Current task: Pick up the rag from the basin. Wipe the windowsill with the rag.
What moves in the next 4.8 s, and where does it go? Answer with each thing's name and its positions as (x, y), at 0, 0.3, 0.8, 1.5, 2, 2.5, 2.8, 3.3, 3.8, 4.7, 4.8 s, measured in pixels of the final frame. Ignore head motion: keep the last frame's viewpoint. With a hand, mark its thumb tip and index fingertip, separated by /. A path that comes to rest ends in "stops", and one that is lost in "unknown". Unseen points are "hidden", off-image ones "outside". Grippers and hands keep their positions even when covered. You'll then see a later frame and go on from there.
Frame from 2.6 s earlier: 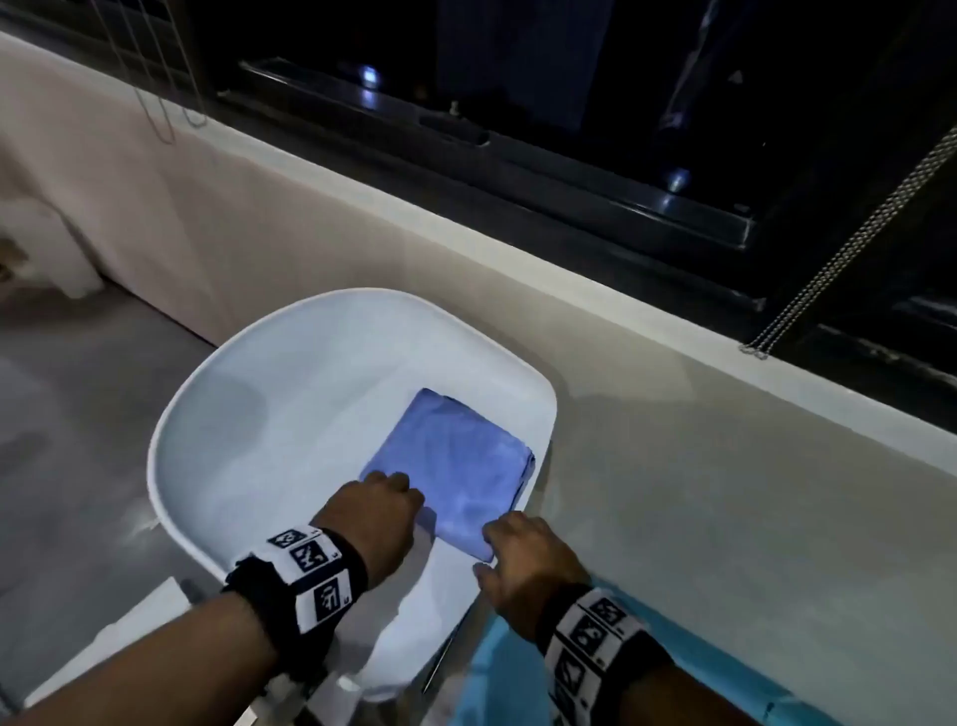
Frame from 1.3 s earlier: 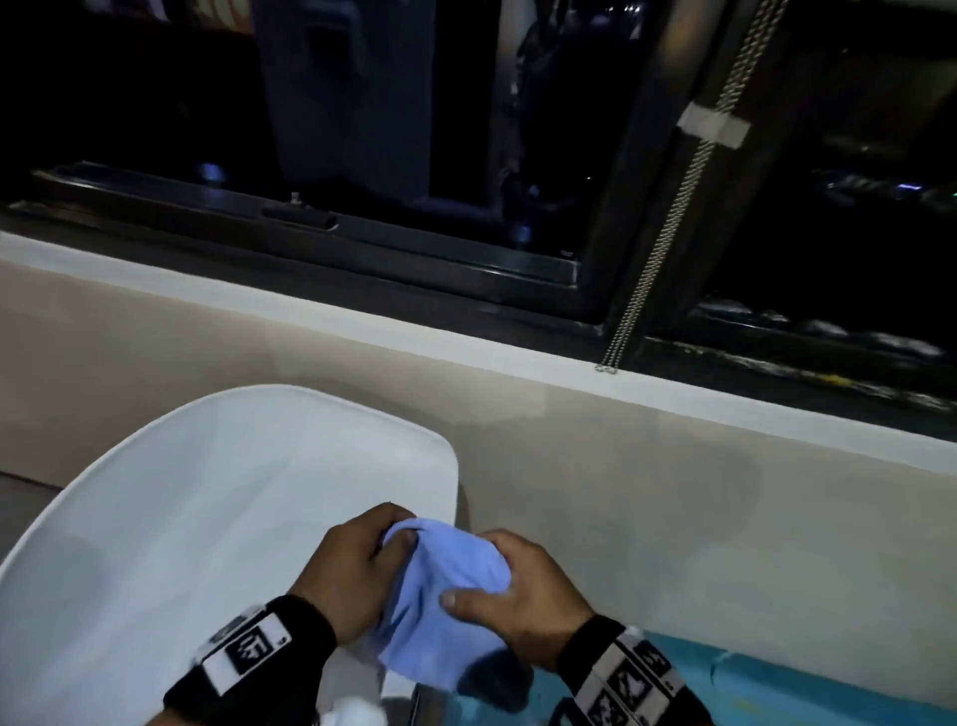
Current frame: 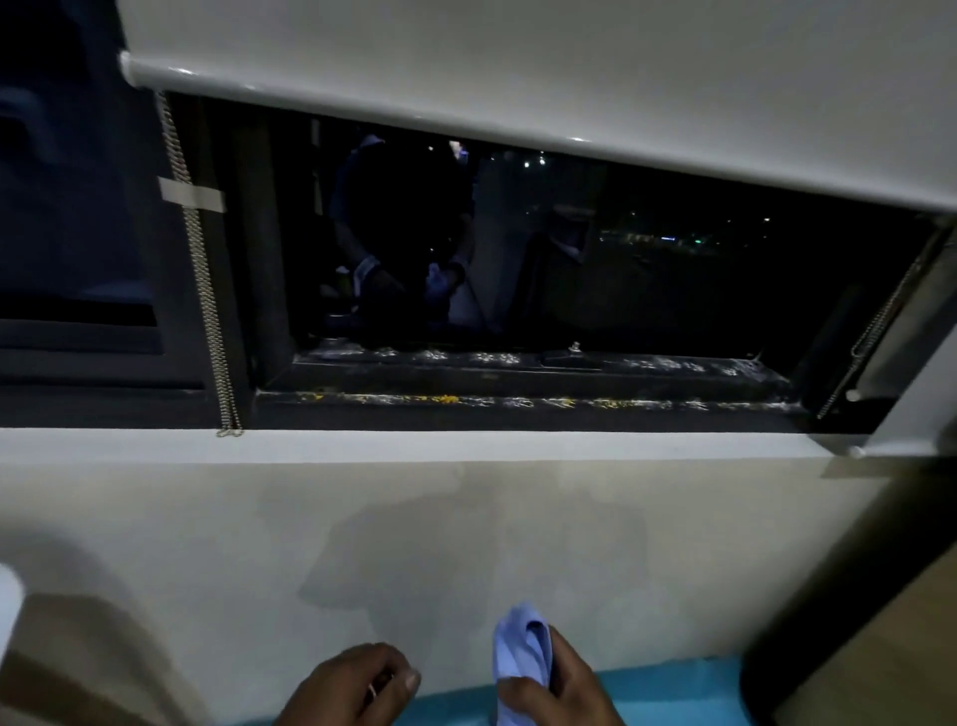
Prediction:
blue cloth rag: (522, 653) (561, 581) (636, 528) (741, 434) (784, 403) (786, 400) (780, 405) (772, 406) (777, 410) (771, 400) (766, 401)
left hand: (421, 667)/(409, 681) (470, 573)/(463, 580) (551, 497)/(547, 482) (674, 405)/(643, 388) (666, 399)/(632, 384) (664, 396)/(640, 386) (658, 403)/(632, 393) (660, 395)/(636, 384) (664, 392)/(638, 383) (658, 389)/(642, 371) (658, 388)/(642, 373)
right hand: (504, 652)/(495, 625) (542, 559)/(544, 541) (625, 543)/(625, 525) (737, 445)/(738, 442) (794, 420)/(783, 403) (787, 421)/(785, 406) (784, 423)/(783, 406) (785, 424)/(772, 404) (786, 430)/(777, 405) (776, 419)/(782, 411) (766, 423)/(776, 405)

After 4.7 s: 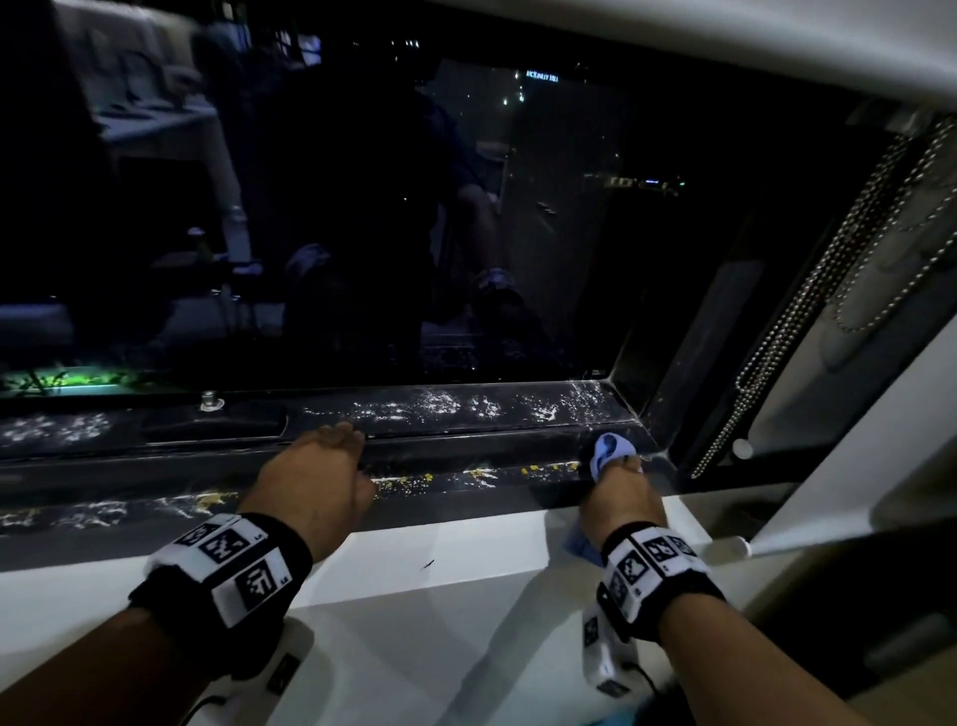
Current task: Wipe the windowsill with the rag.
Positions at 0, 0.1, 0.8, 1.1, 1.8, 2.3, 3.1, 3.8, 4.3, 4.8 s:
blue cloth rag: (610, 457) (601, 458) (572, 463) (576, 473) (537, 466) (508, 473) (446, 488) (480, 478) (459, 482) (447, 480)
left hand: (368, 473)/(362, 431) (368, 472)/(362, 436) (370, 462)/(364, 424) (369, 463)/(366, 426) (367, 464)/(365, 427) (365, 465)/(364, 421) (364, 466)/(362, 429) (364, 466)/(364, 420) (358, 465)/(364, 420) (343, 464)/(362, 414)
right hand: (612, 492)/(630, 470) (597, 498)/(623, 460) (577, 503)/(592, 458) (588, 518)/(573, 473) (537, 517)/(554, 462) (506, 535)/(515, 466) (467, 533)/(454, 474) (488, 526)/(485, 473) (474, 541)/(477, 465) (455, 547)/(474, 467)

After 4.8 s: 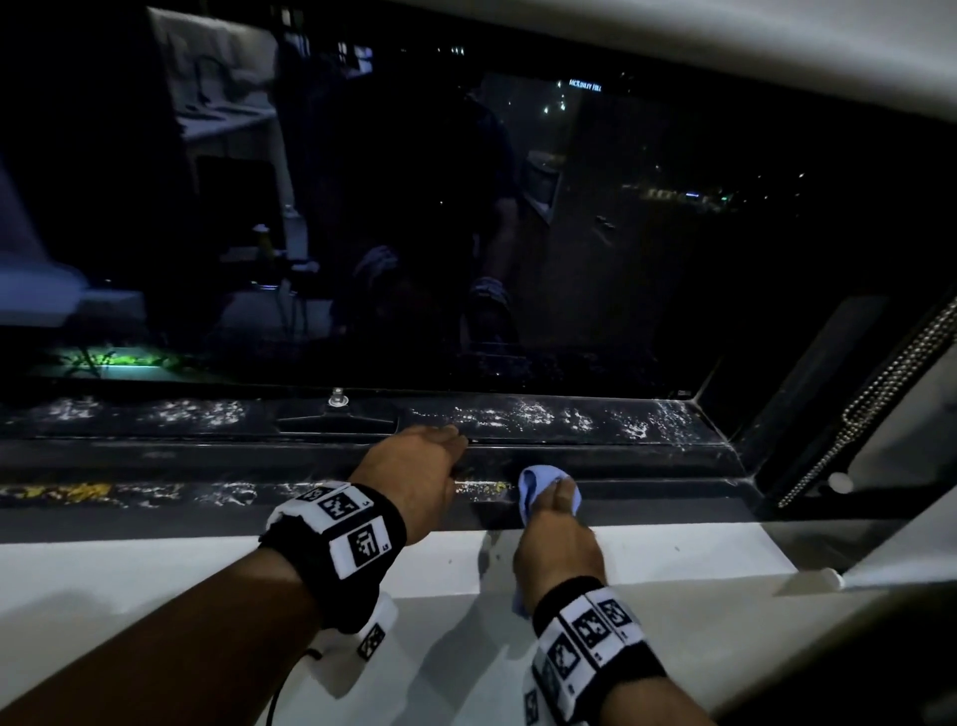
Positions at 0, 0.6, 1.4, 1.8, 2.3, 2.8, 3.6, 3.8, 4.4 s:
blue cloth rag: (543, 488) (502, 502) (515, 491) (518, 492) (498, 490) (493, 494) (428, 502) (434, 494) (496, 485)
left hand: (459, 465)/(473, 419) (454, 471)/(466, 437) (416, 470)/(429, 428) (361, 468)/(373, 435) (349, 472)/(355, 455) (347, 475)/(356, 452) (347, 479)/(357, 447) (347, 476)/(358, 446) (340, 476)/(357, 442)
right hand: (552, 553)/(569, 477) (527, 538)/(510, 484) (511, 557)/(529, 475) (525, 542)/(543, 471) (501, 548)/(527, 475) (498, 547)/(510, 483) (441, 537)/(445, 480) (441, 539)/(461, 474) (483, 526)/(516, 492)

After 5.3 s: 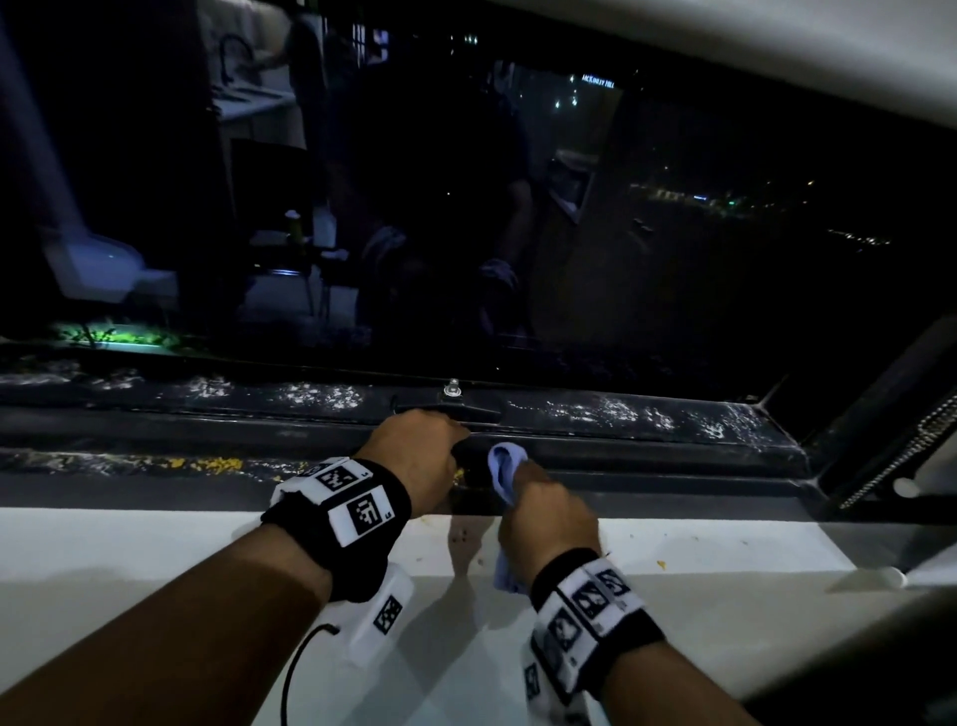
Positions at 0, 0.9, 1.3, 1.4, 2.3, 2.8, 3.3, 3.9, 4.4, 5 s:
blue cloth rag: (507, 470) (469, 474) (494, 469) (478, 473) (468, 473) (450, 475) (424, 461) (392, 471) (353, 478) (353, 458)
left hand: (452, 451)/(468, 436) (364, 476)/(380, 431) (372, 467)/(387, 412) (370, 462)/(386, 408) (358, 459)/(392, 409) (354, 459)/(388, 407) (290, 466)/(312, 405) (247, 471)/(271, 411) (244, 473)/(277, 429) (369, 477)/(376, 454)
right hand: (522, 513)/(518, 485) (428, 596)/(471, 529) (496, 512)/(501, 469) (475, 520)/(496, 471) (470, 519)/(488, 470) (462, 520)/(474, 470) (430, 527)/(434, 467) (385, 524)/(409, 462) (345, 521)/(360, 474) (368, 536)/(372, 491)

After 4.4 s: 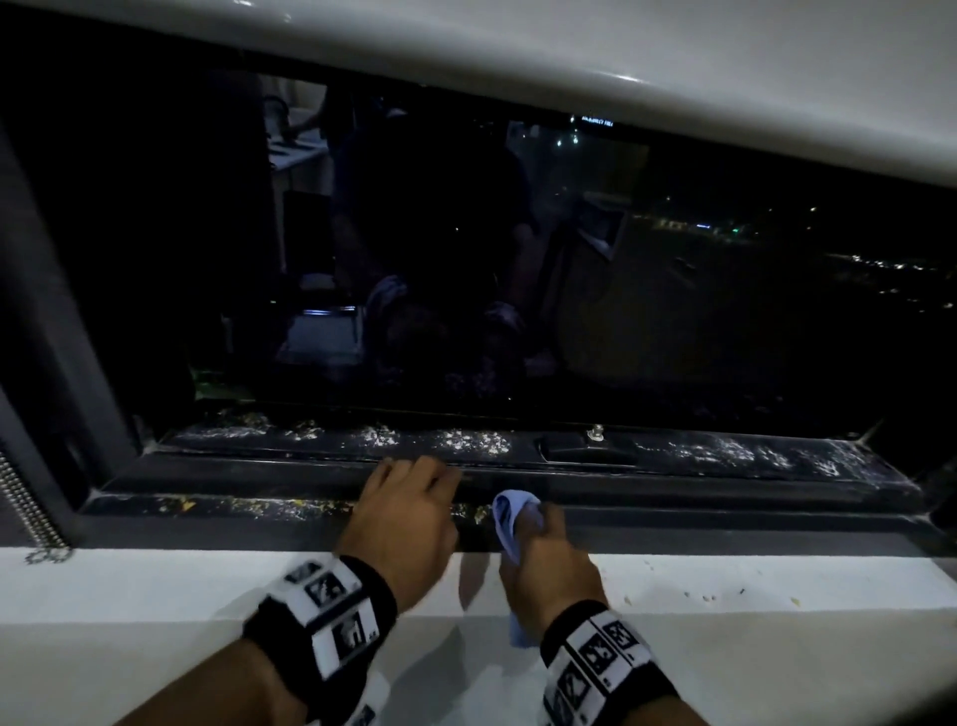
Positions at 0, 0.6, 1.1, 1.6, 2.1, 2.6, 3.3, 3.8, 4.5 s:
blue cloth rag: (513, 519) (519, 501) (508, 509) (400, 536) (97, 507) (170, 527) (163, 514) (188, 536) (247, 541)
left hand: (449, 517)/(460, 475) (555, 520)/(530, 496) (547, 605)/(523, 527) (404, 576)/(404, 538) (96, 531)/(112, 501) (158, 565)/(175, 533) (146, 520)/(167, 501) (170, 517)/(195, 487) (216, 522)/(240, 491)
right hand: (514, 561)/(515, 515) (536, 575)/(539, 532) (628, 517)/(611, 498) (473, 542)/(468, 512) (308, 500)/(301, 444) (314, 517)/(304, 449) (313, 526)/(302, 448) stops

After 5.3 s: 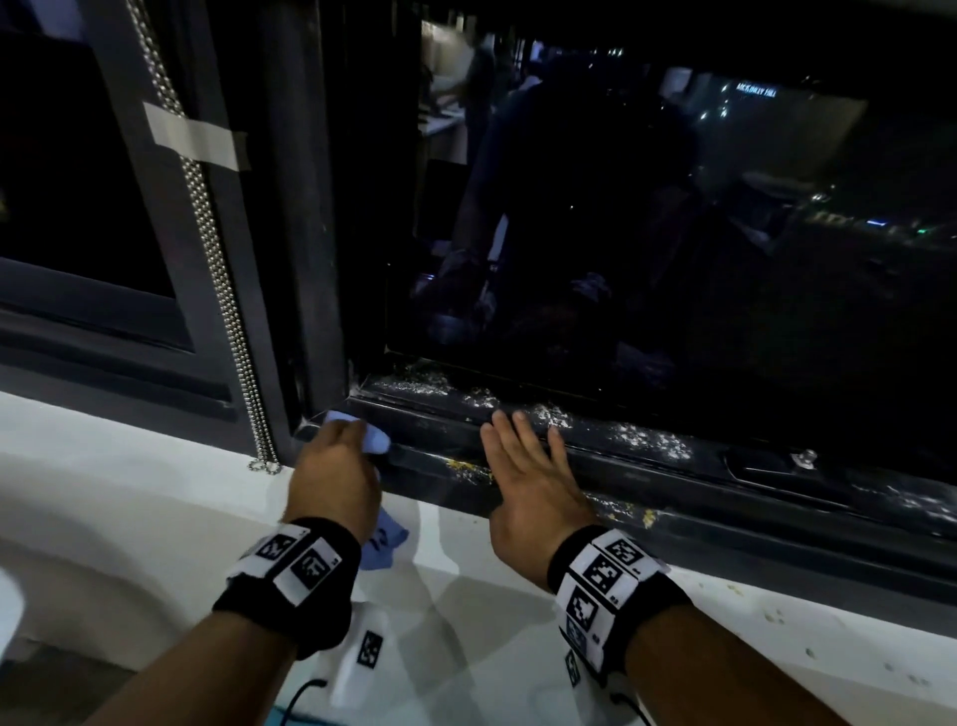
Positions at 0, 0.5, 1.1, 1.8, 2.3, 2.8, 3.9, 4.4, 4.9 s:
blue cloth rag: (368, 449) (346, 474) (425, 489) (487, 519) (475, 485) (495, 506) (528, 506) (588, 542) (599, 537)
left hand: (365, 472)/(383, 445) (331, 445)/(337, 424) (411, 466)/(432, 440) (471, 497)/(491, 475) (461, 480)/(487, 464) (489, 504)/(511, 487) (526, 506)/(539, 489) (579, 515)/(598, 498) (593, 520)/(615, 502)
right hand: (501, 502)/(485, 416) (499, 503)/(484, 417) (507, 504)/(491, 417) (563, 511)/(551, 428) (574, 513)/(551, 427) (575, 515)/(550, 428) (671, 545)/(662, 447) (683, 559)/(663, 448) (682, 552)/(677, 450)

